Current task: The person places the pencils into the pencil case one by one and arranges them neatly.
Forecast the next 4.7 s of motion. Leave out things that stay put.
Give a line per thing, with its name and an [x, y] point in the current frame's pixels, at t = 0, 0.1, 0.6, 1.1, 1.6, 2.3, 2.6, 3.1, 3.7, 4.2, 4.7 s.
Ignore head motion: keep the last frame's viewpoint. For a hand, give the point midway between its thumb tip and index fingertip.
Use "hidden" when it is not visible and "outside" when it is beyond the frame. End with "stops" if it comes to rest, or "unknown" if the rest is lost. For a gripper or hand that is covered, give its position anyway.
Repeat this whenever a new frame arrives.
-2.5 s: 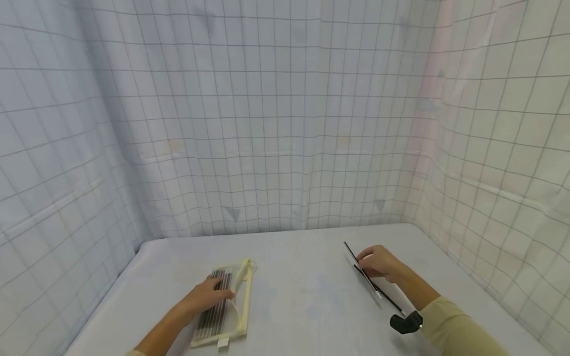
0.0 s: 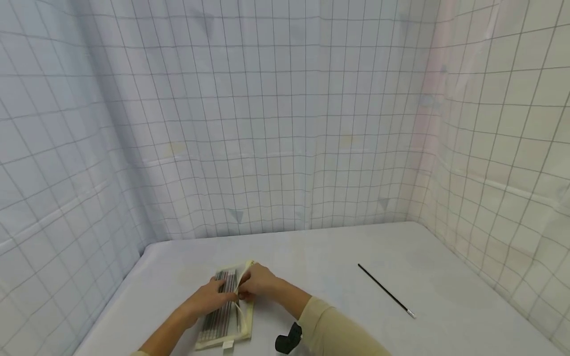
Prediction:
right hand: [229, 291] [229, 288] [229, 286] [244, 280] [266, 274] [302, 263] [319, 259] [339, 257] [366, 278] [373, 282] [369, 278]

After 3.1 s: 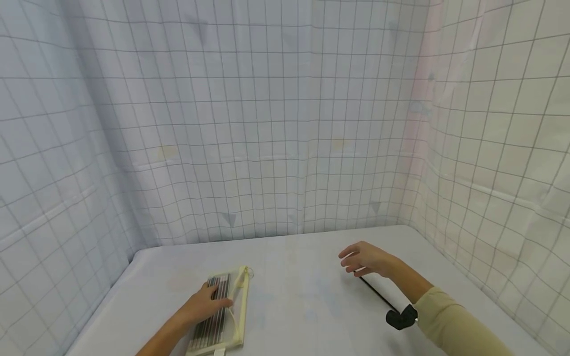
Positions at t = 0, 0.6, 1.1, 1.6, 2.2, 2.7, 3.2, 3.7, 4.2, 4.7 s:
thin black pencil with silver tip: [377, 293] [377, 293] [381, 288] [377, 286] [355, 282] [333, 284] [310, 288] [282, 295] [262, 303] [239, 307]
right hand: [332, 261] [359, 281] [366, 285] [362, 281] [340, 278] [318, 279] [295, 283] [268, 291] [248, 298] [226, 296]

